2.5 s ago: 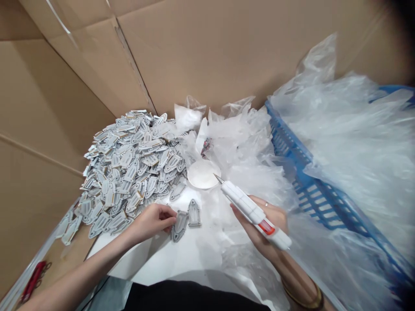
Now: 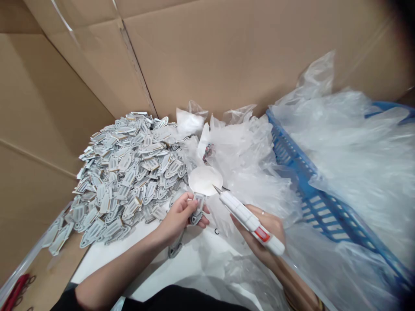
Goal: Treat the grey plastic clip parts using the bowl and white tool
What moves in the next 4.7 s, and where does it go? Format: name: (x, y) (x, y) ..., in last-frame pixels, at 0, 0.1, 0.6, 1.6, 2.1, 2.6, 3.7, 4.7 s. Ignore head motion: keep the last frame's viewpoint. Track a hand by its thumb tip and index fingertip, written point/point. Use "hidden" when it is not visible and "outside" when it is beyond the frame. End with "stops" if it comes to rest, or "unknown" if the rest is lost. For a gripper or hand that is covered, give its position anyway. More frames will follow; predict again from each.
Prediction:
white glue gun with red label: (248, 219) (247, 219) (233, 227) (231, 230) (231, 231) (234, 224) (230, 227) (233, 229)
left hand: (202, 199)/(197, 204) (202, 200)/(196, 204) (197, 195)/(198, 205) (202, 205)/(201, 207) (204, 205)/(202, 208) (201, 202)/(200, 200) (205, 204)/(203, 206) (207, 208)/(206, 212)
right hand: (236, 217)/(242, 232) (235, 217)/(242, 232) (229, 226)/(232, 236) unknown

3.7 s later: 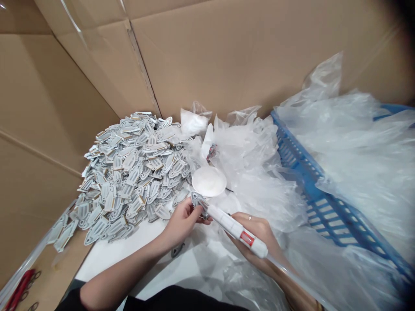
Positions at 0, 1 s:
right hand: (229, 228)/(234, 241) (231, 228)/(243, 244)

